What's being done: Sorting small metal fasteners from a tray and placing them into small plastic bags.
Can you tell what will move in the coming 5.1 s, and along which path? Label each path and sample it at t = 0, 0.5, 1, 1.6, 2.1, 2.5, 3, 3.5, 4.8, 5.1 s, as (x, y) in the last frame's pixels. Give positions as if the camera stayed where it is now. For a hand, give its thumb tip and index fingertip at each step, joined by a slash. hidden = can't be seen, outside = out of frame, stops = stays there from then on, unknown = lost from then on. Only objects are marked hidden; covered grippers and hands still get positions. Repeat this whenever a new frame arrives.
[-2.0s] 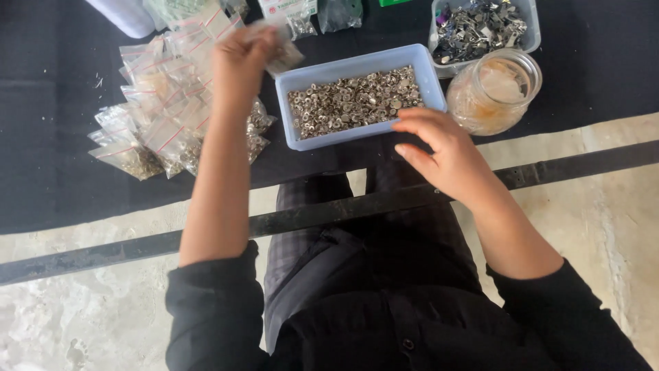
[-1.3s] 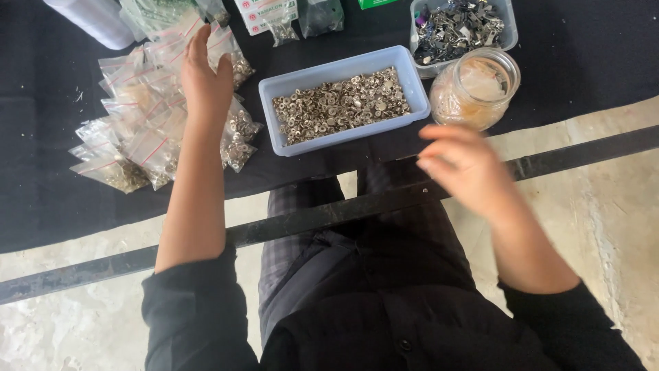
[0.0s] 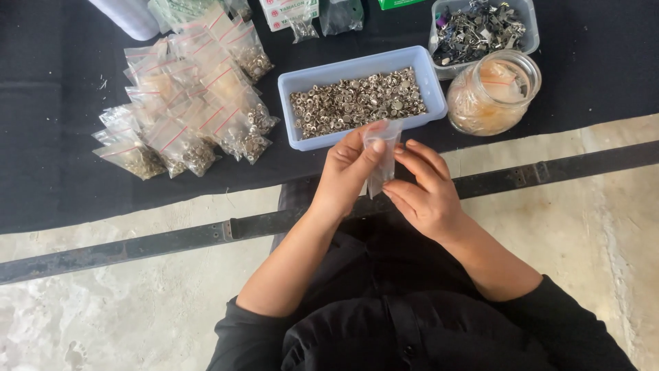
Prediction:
small clear zip bag: (380, 157) (370, 160) (377, 177) (372, 218) (366, 228) (355, 222) (328, 202) (319, 200) (298, 165) (297, 163)
left hand: (383, 143)/(386, 125) (369, 150)/(377, 141) (386, 176)/(394, 163) (382, 209)/(395, 197) (387, 248)/(407, 212) (372, 235)/(388, 204) (331, 206)/(345, 178) (320, 194)/(333, 173) (301, 155)/(302, 136) (301, 152)/(300, 133)
right hand: (381, 184)/(384, 182) (426, 166)/(421, 161) (386, 184)/(385, 177) (391, 204)/(380, 201) (382, 247)/(385, 243) (375, 230)/(367, 226) (380, 58)/(373, 55) (446, 39)/(451, 61) (378, 127)/(384, 133) (377, 128)/(386, 133)

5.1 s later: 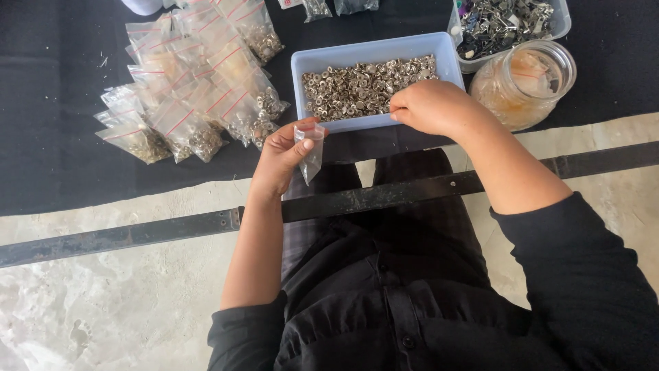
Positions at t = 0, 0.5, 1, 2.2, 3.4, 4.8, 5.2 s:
small clear zip bag: (310, 151) (306, 86) (338, 72) (354, 83) (354, 82) (353, 79) (344, 72)
pinch of silver metal fasteners: hidden hidden hidden (391, 63) (367, 54) hidden hidden
left hand: (314, 141)/(313, 120) (312, 90)/(300, 43) (353, 74)/(337, 45) (367, 92)/(359, 65) (368, 91)/(357, 77) (369, 88)/(357, 63) (361, 79)/(349, 59)
right hand: (396, 117)/(404, 123) (341, 112)/(322, 108) (380, 103)/(375, 107) (387, 56)/(383, 53) (369, 70)/(352, 66) (347, 60)/(331, 55) (386, 100)/(375, 76)

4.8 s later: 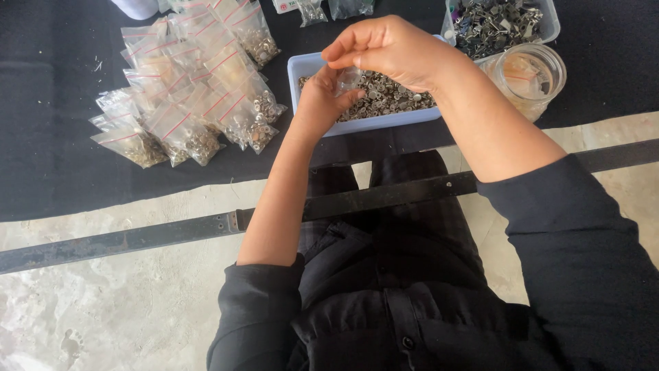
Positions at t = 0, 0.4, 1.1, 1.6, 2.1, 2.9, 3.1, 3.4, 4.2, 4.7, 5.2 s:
small clear zip bag: (348, 82) (339, 75) (347, 84) (346, 83) (347, 82) (347, 82) (347, 82) (347, 82) (347, 80) (347, 81) (333, 77)
pinch of silver metal fasteners: hidden hidden (383, 86) (383, 59) (362, 48) (360, 47) (359, 47) (359, 50) (358, 56) hidden hidden
left hand: (364, 92)/(352, 67) (356, 82)/(344, 63) (361, 94)/(350, 69) (359, 93)/(353, 67) (360, 93)/(352, 65) (359, 92)/(351, 65) (360, 92)/(352, 66) (358, 92)/(353, 68) (359, 92)/(351, 66) (359, 91)/(353, 67) (342, 74)/(332, 44)
right hand: (342, 64)/(327, 59) (380, 103)/(370, 79) (385, 99)/(374, 98) (375, 70)/(368, 60) (361, 68)/(348, 64) (355, 68)/(347, 65) (354, 68)/(346, 64) (354, 69)/(346, 67) (358, 68)/(347, 64) (357, 66)/(343, 66) (384, 97)/(373, 96)

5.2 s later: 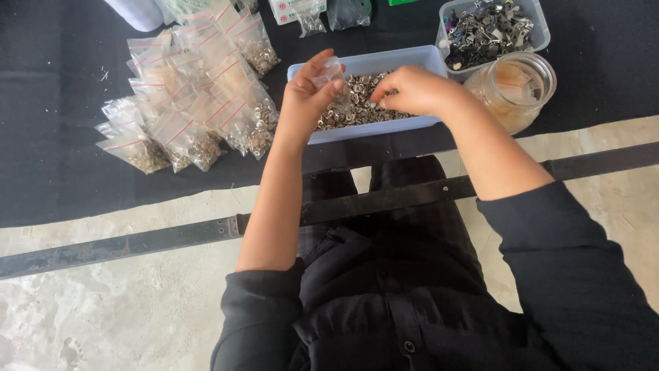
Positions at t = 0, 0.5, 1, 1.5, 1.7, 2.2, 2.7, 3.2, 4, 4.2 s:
small clear zip bag: (333, 85) (361, 128) (384, 136) (390, 176) (341, 112) (263, 61) (267, 56) stops
left hand: (341, 82)/(332, 54) (349, 97)/(348, 59) (401, 168)/(408, 146) (401, 181)/(409, 165) (340, 96)/(339, 97) (252, 53)/(260, 40) (288, 99)/(282, 68) (337, 176)/(323, 148) stops
right hand: (382, 103)/(371, 103) (368, 94)/(365, 92) (397, 110)/(405, 114) (404, 161)/(407, 157) (417, 159)/(412, 149) (419, 198)/(411, 192) (464, 156)/(467, 153) (510, 88)/(517, 93) (503, 75)/(504, 83) (539, 61)/(540, 57)

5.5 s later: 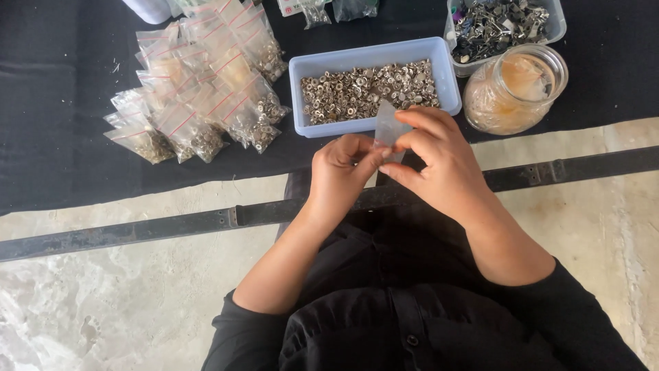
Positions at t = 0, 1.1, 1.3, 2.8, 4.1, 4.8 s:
small clear zip bag: (389, 131) (370, 168) (368, 193) (304, 194) (327, 70) (331, 74)
left hand: (391, 151)/(380, 151) (399, 190)/(393, 139) (390, 222)/(396, 177) (305, 204)/(318, 176) (349, 79)/(329, 51) (353, 83)/(333, 55)
right hand: (382, 161)/(398, 147) (390, 173)/(377, 163) (387, 200)/(376, 194) (334, 90)/(323, 93) (381, 109)/(378, 99) (388, 105)/(381, 102)

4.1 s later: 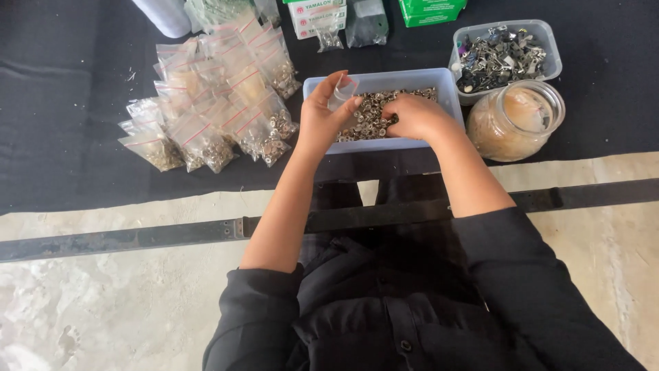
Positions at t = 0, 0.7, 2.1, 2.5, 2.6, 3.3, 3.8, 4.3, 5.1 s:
small clear zip bag: (343, 92) (346, 95) (346, 94) (342, 93) (341, 94) (354, 100) (358, 104) stops
pinch of silver metal fasteners: hidden hidden hidden hidden (370, 121) (397, 115) (384, 86) (375, 86) (371, 84)
left hand: (363, 101)/(345, 74) (366, 104)/(349, 78) (362, 101)/(350, 79) (361, 100)/(344, 75) (359, 100)/(343, 75) (374, 115)/(357, 85) (378, 116)/(361, 88) stops
right hand: (390, 130)/(387, 121) (397, 127)/(391, 124) (398, 123)/(387, 121) (371, 124)/(368, 120) (366, 136)/(366, 130) (390, 122)/(383, 114) (388, 89)/(382, 76) (379, 95)/(360, 94) (369, 96)/(355, 97)

